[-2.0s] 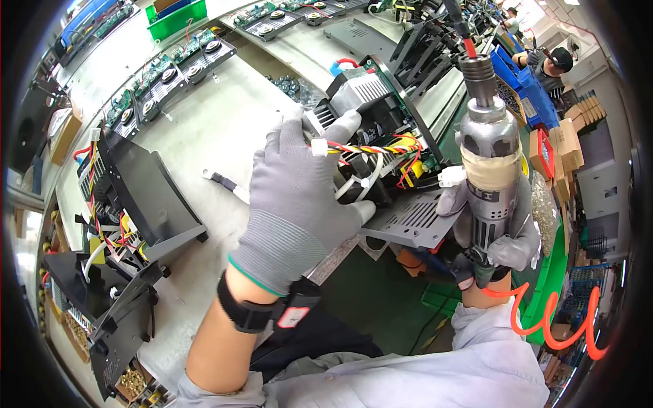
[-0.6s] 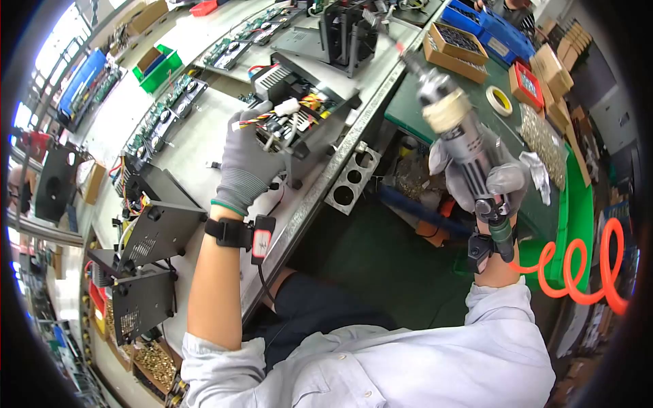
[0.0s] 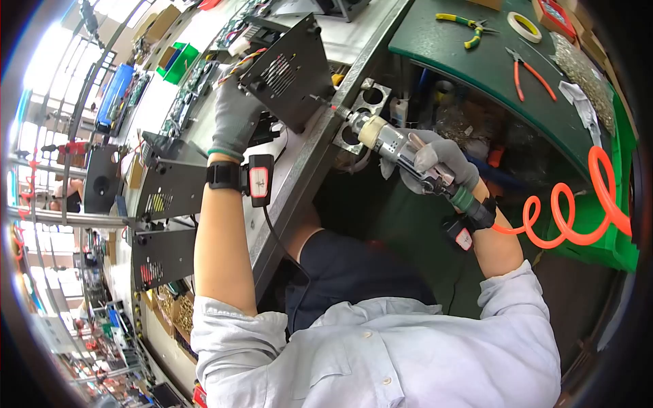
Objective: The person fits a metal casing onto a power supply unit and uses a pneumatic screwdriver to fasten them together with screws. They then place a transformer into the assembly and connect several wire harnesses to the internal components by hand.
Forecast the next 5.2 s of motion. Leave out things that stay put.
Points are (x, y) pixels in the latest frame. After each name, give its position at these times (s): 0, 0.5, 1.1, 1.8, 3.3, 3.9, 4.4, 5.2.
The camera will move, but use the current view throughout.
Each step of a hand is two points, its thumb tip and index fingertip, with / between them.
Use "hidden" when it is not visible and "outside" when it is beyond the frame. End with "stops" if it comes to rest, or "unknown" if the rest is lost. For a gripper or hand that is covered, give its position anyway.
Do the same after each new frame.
silver pneumatic screwdriver: (400, 150) (389, 149) (380, 150) (361, 203) (416, 213) (416, 144) (405, 134) (398, 129)
power supply unit in black metal casing: (284, 73) (285, 73) (288, 75) (270, 86) (270, 86) (273, 91) stops
left hand: (273, 87)/(255, 65) (277, 91)/(253, 71) (271, 91)/(244, 68) (231, 255)/(228, 241) (260, 126)/(283, 121) (262, 78)/(271, 30) (270, 79)/(281, 54) (262, 77)/(276, 47)
right hand: (423, 162)/(381, 150) (411, 160)/(375, 153) (395, 162)/(359, 144) (388, 197)/(344, 200) (482, 272)/(395, 215) (454, 183)/(390, 140) (430, 161)/(375, 131) (427, 150)/(374, 120)

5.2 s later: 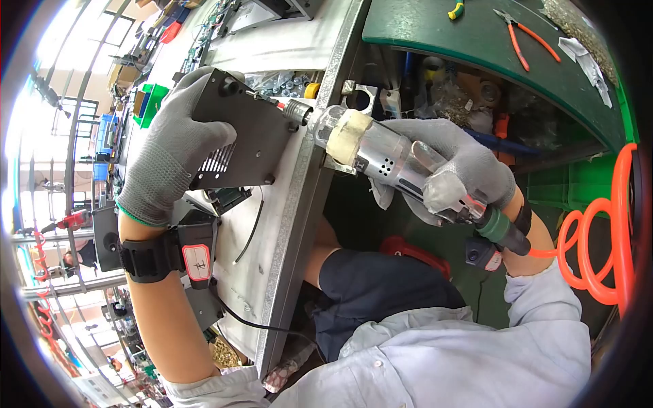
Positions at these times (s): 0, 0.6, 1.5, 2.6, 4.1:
silver pneumatic screwdriver: (393, 161) (387, 163) (368, 166) (342, 331) (365, 177)
power supply unit in black metal casing: (240, 131) (239, 129) (228, 135) (228, 135) (240, 117)
left hand: (215, 128)/(224, 83) (222, 128)/(220, 82) (156, 179)/(125, 139) (201, 299)/(208, 288) (216, 163)/(197, 143)
right hand: (435, 198)/(362, 145) (427, 209)/(357, 154) (398, 197)/(341, 156) (396, 387)/(332, 312) (380, 203)/(351, 166)

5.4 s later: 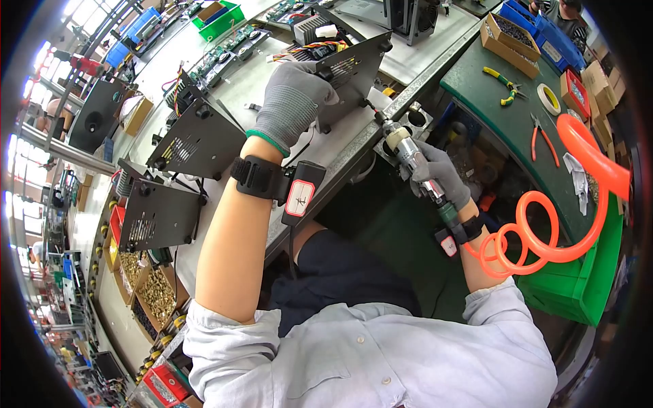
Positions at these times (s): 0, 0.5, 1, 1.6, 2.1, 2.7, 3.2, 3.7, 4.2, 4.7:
silver pneumatic screwdriver: (413, 160) (415, 166) (352, 233) (305, 264) (313, 266) (321, 239) (324, 238) (321, 236) (306, 189) (300, 184)
left hand: (334, 96)/(328, 91) (301, 93)/(298, 71) (223, 210)/(219, 203) (182, 230)/(195, 221) (200, 205)/(221, 193) (200, 177)/(219, 168) (192, 176)/(207, 163) (194, 172)/(213, 161) (205, 128)/(202, 116) (201, 133)/(220, 100)
right hand: (419, 175)/(399, 148) (417, 180)/(400, 149) (353, 234)/(336, 225) (330, 299)/(299, 240) (341, 308)/(292, 251) (359, 285)/(305, 225) (371, 280)/(305, 233) (368, 280)/(299, 226) (330, 216)/(292, 189) (316, 214)/(284, 179)

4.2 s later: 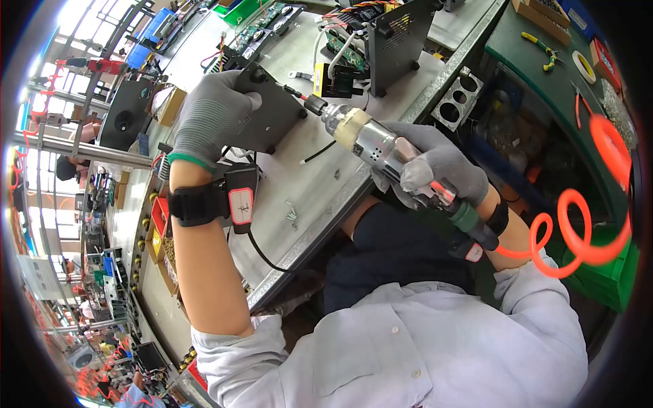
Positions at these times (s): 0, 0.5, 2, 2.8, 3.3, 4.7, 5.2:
silver pneumatic screwdriver: (383, 151) (373, 146) (359, 151) (373, 246) (390, 242) (419, 201) (412, 194)
power supply unit in black metal casing: (260, 107) (259, 111) (231, 131) (231, 131) (231, 131) (307, 125) (301, 122)
left hand: (255, 99)/(249, 88) (252, 104)/(268, 70) (250, 107)/(246, 70) (256, 195)/(272, 186) (284, 184)/(302, 180) (279, 148)/(280, 129) (280, 143)/(283, 125)
right hand: (415, 177)/(363, 153) (396, 176)/(352, 144) (366, 172)/(328, 117) (401, 284)/(354, 227) (410, 281)/(370, 223) (427, 226)/(408, 197) (417, 217)/(398, 186)

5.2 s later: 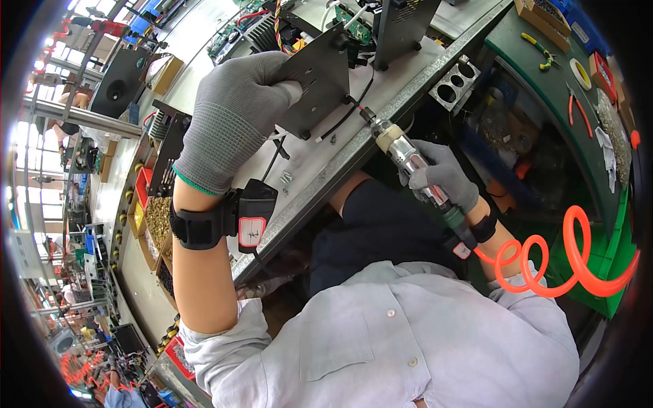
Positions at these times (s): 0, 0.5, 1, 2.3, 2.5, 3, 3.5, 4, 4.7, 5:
silver pneumatic screwdriver: (410, 161) (412, 158) (393, 198) (335, 230) (325, 216) (291, 181) (283, 175) (276, 172) (349, 210) (341, 227)
power supply unit in black metal casing: (168, 148) (168, 148) (168, 148) (168, 148) (168, 148) (201, 153) (203, 153) (193, 151) stops
left hand: (288, 89)/(291, 75) (276, 80)/(270, 58) (288, 183)/(286, 180) (209, 194)/(221, 174) (219, 195)/(223, 176) (191, 144)/(192, 119) (189, 145)/(189, 119) (182, 136)/(164, 107) (256, 200)/(258, 182) (229, 198)/(234, 175)
right hand: (415, 182)/(396, 155) (413, 171)/(395, 151) (417, 233)/(382, 196) (364, 281)/(328, 209) (357, 259)/(314, 212) (314, 217)/(286, 176) (292, 203)/(276, 180) (293, 197)/(277, 179) (375, 248)/(339, 206) (369, 266)/(330, 220)

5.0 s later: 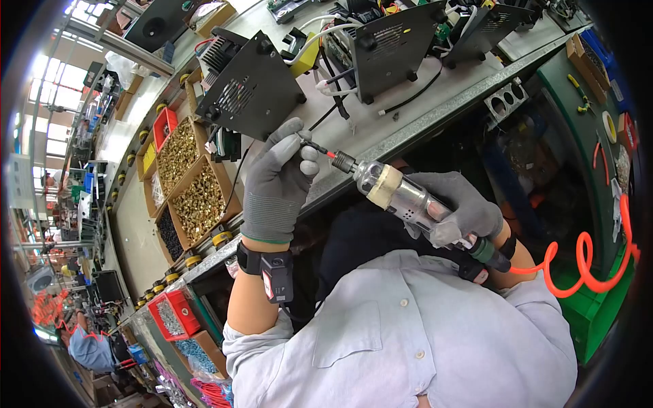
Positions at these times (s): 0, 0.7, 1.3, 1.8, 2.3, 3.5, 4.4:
silver pneumatic screwdriver: (408, 199) (413, 195) (371, 156) (384, 165) (394, 169) (369, 147) (390, 200)
power supply unit in black metal casing: (248, 87) (248, 87) (249, 88) (250, 99) (264, 110) (251, 113) (249, 113)
left hand: (287, 143)/(297, 121) (294, 127)/(299, 114) (239, 103)/(223, 79) (235, 123)/(232, 105) (251, 141)/(241, 118) (236, 153)/(219, 144) (299, 128)/(321, 130)
right hand: (436, 241)/(390, 191) (437, 242)/(397, 173) (375, 178)/(359, 146) (386, 192)/(372, 153) (402, 202)/(383, 152) (356, 130)/(344, 134) (410, 219)/(373, 184)

